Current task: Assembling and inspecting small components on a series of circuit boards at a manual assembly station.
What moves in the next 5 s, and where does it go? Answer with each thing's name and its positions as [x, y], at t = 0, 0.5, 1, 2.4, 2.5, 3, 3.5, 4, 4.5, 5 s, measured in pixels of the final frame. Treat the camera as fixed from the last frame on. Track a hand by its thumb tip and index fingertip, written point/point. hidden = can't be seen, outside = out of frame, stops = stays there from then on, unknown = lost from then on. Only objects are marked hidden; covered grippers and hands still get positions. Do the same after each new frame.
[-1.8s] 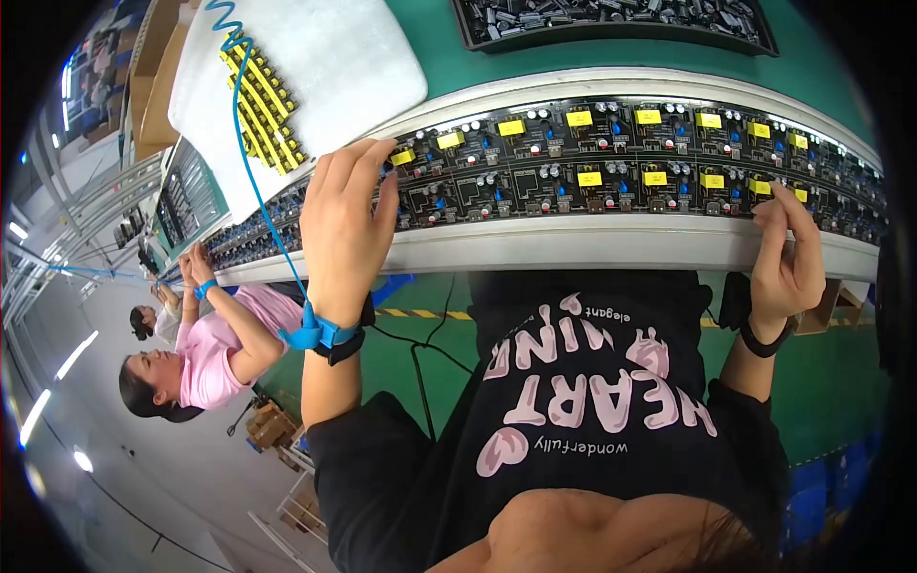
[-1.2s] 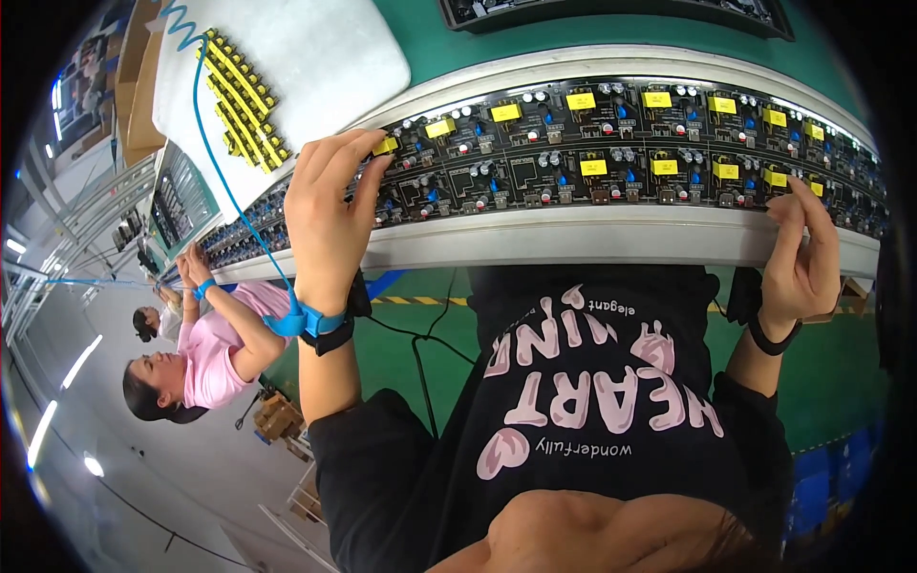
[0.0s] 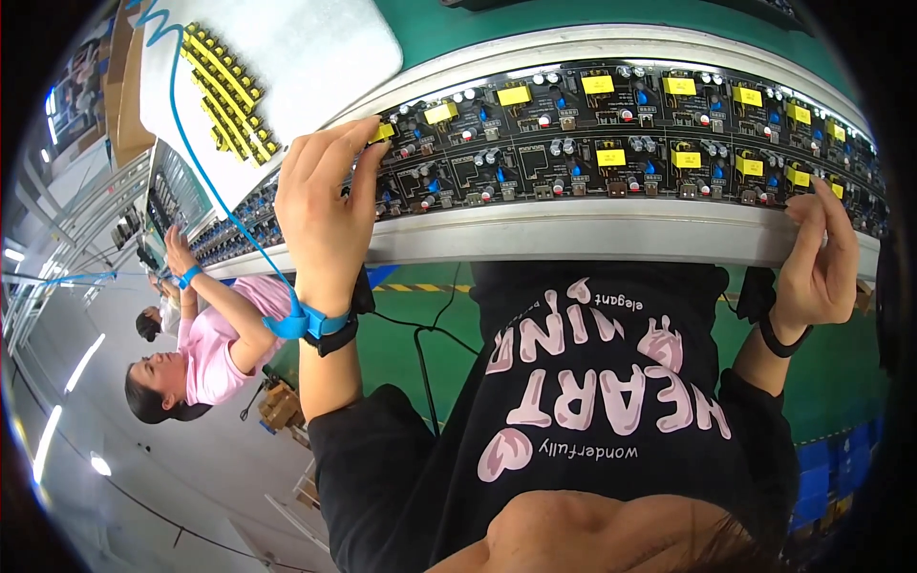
yellow transformer: [381, 132] [385, 132] [388, 136] [414, 123] [418, 118] [419, 99] [411, 105] stops
left hand: [377, 144]/[373, 120] [378, 144]/[372, 120] [381, 150]/[379, 124] [396, 126]/[399, 104] [400, 119]/[399, 98] [414, 107]/[417, 84] [282, 84]/[259, 87] [276, 92]/[265, 92] [261, 98]/[255, 98] [448, 157]/[449, 129]
right hand: [814, 200]/[820, 177] [811, 197]/[819, 173] [816, 207]/[823, 180] [759, 173]/[768, 157] [764, 174]/[774, 160] [778, 155]/[780, 137] [776, 148]/[772, 127] [775, 150]/[772, 127] [773, 150]/[772, 129] [775, 151]/[779, 132]

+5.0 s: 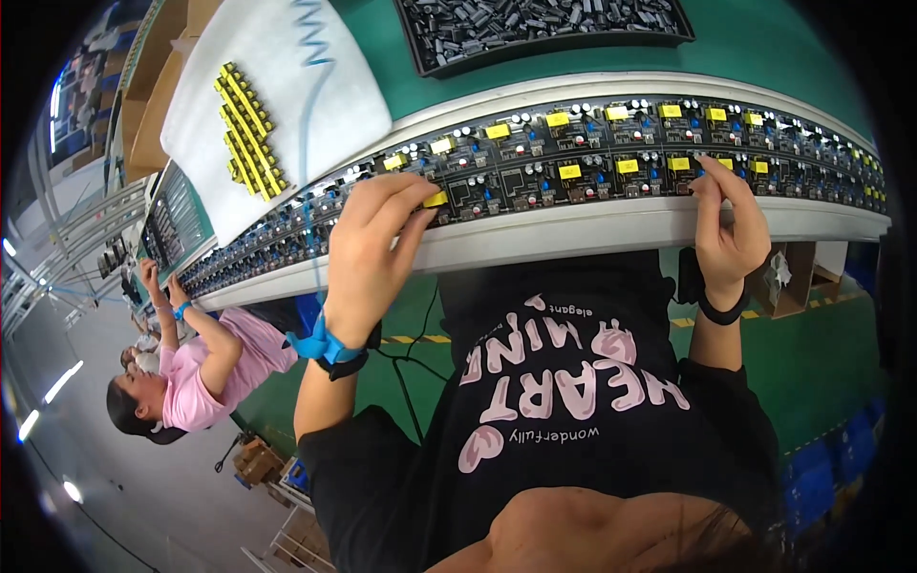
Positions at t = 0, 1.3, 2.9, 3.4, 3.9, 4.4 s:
yellow transformer: [434, 199] [453, 194] [456, 208] [456, 218] [463, 217] [470, 208]
left hand: [423, 209]/[424, 184] [447, 209]/[446, 184] [454, 227]/[450, 195] [449, 231]/[445, 205] [458, 233]/[453, 203] [463, 222]/[462, 197]
right hand: [706, 173]/[705, 154] [714, 180]/[714, 160] [726, 208]/[730, 186] [736, 221]/[740, 200] [738, 220]/[744, 199] [731, 202]/[734, 182]

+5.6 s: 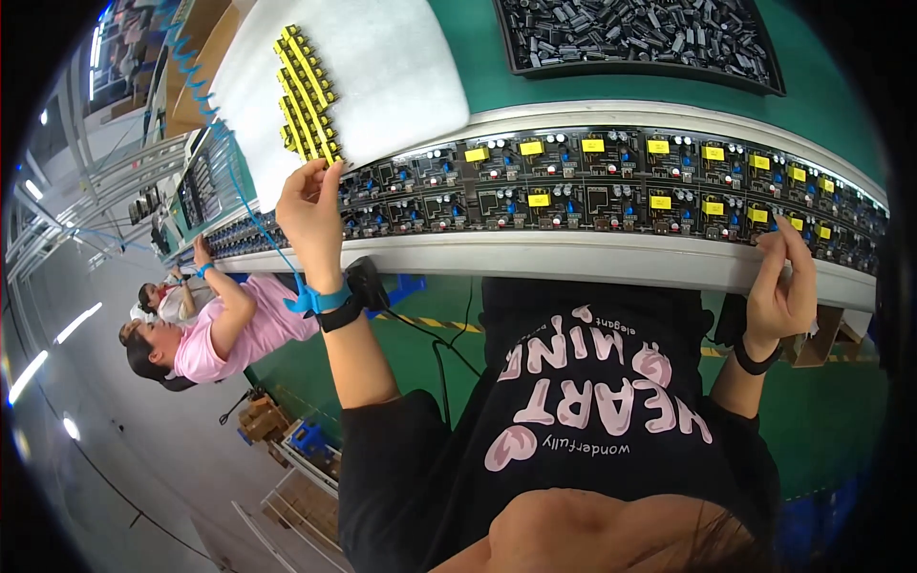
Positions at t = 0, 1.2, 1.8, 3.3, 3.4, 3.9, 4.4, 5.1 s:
yellow transformer: hidden [327, 152] [469, 206] [480, 210] [478, 210] [483, 214] [480, 212] [502, 206]
left hand: [334, 166]/[322, 164] [326, 157]/[321, 149] [460, 216]/[462, 195] [470, 221]/[475, 198] [469, 220]/[474, 197] [474, 223]/[479, 202] [474, 221]/[477, 201] [490, 223]/[483, 196]
right hand: [777, 231]/[780, 212] [770, 232]/[773, 212] [774, 232]/[776, 211] [775, 242]/[782, 224] [775, 241]/[781, 223] [777, 246]/[785, 225] [776, 246]/[787, 232] [641, 239]/[631, 213]

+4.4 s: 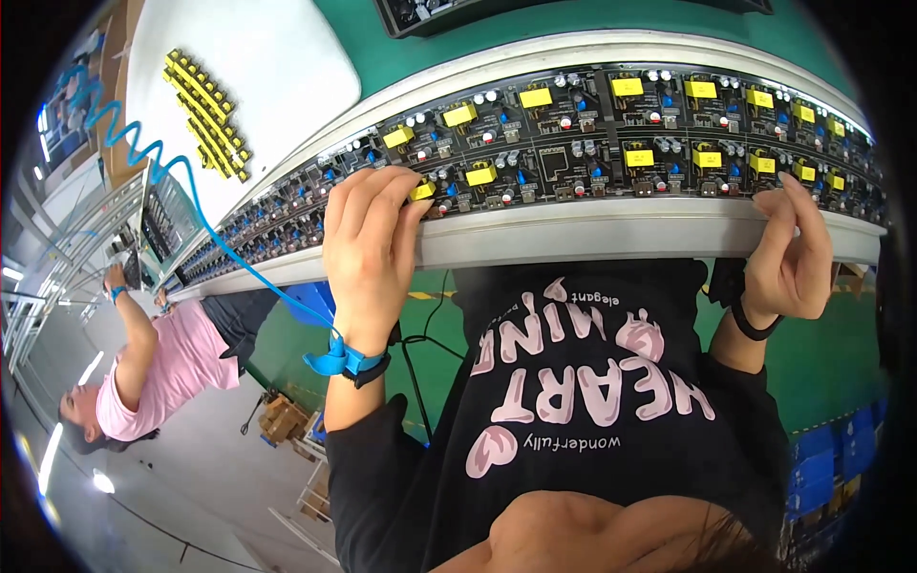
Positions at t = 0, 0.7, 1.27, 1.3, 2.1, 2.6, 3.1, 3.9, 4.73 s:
yellow transformer: [421, 191] [446, 178] [519, 172] [522, 171] [527, 185] [520, 187] [522, 174] [554, 172] [578, 187]
black circuit board panel: [688, 129] [688, 129] [688, 129] [688, 129] [688, 129] [688, 129] [688, 129] [760, 163] [748, 151]
left hand: [418, 201]/[414, 179] [438, 199]/[420, 171] [488, 200]/[476, 195] [490, 200]/[479, 194] [511, 218]/[504, 213] [504, 218]/[498, 214] [500, 209]/[494, 198] [519, 217]/[512, 183] [563, 194]/[560, 153]
right hand: [783, 192]/[796, 177] [619, 197]/[601, 169] [547, 189]/[512, 161] [549, 189]/[515, 160] [563, 195]/[524, 161] [560, 199]/[521, 165] [557, 198]/[535, 158] [586, 196]/[565, 166] [615, 198]/[590, 164]

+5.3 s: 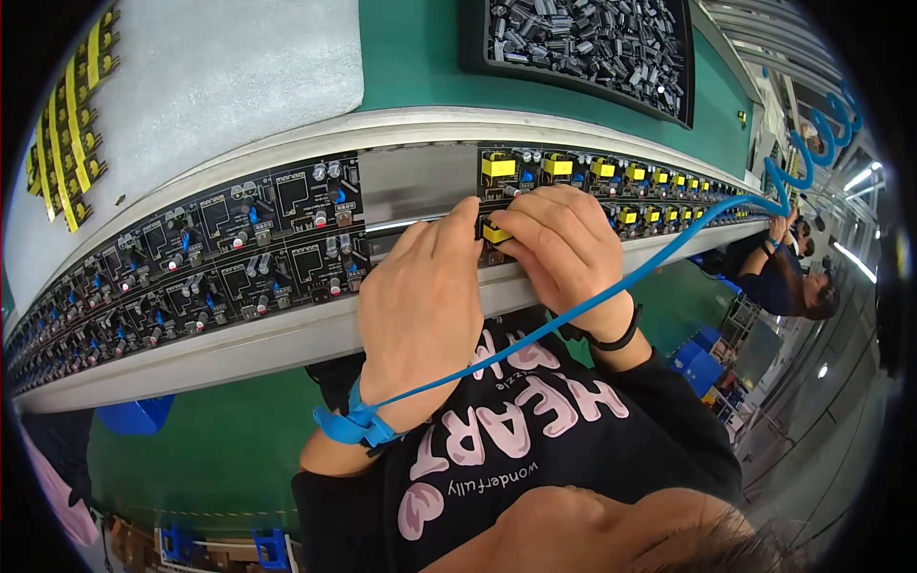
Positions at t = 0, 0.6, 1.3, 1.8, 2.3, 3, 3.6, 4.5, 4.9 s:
black circuit board panel: [630, 199] [630, 199] [630, 199] [630, 199] [645, 206] [646, 206] [674, 212] stops
black circuit board panel: [251, 246] [251, 246] [251, 246] [251, 246] [251, 246] [251, 246] [251, 246] [284, 238] [338, 233]
left hand: [473, 252]/[470, 206] [473, 250]/[471, 203] [470, 248]/[471, 203] [450, 242]/[463, 198] [438, 233]/[449, 186] [419, 224]/[415, 186] [401, 230]/[398, 187] [339, 289]/[273, 220] [400, 297]/[361, 214]

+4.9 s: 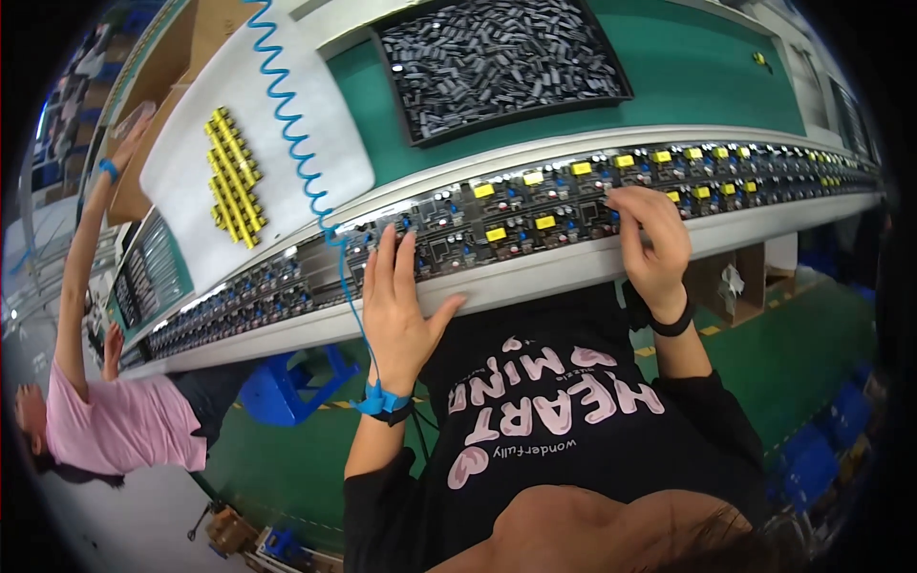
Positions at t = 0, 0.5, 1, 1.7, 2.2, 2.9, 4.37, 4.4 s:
yellow transformer: hidden hidden hidden [238, 164] [584, 180] [600, 214] stops
left hand: [458, 293]/[408, 233] [474, 290]/[425, 231] [476, 283]/[434, 236] [473, 283]/[444, 245] [460, 278]/[433, 247] [445, 276]/[421, 253] [437, 278]/[413, 255] [437, 278]/[413, 254]
right hand: [628, 204]/[616, 191] [629, 183]/[615, 163] [331, 166]/[305, 162] [262, 170]/[255, 164] [580, 204]/[577, 172] [611, 225]/[604, 202] [604, 227]/[596, 203] [604, 228]/[595, 203]

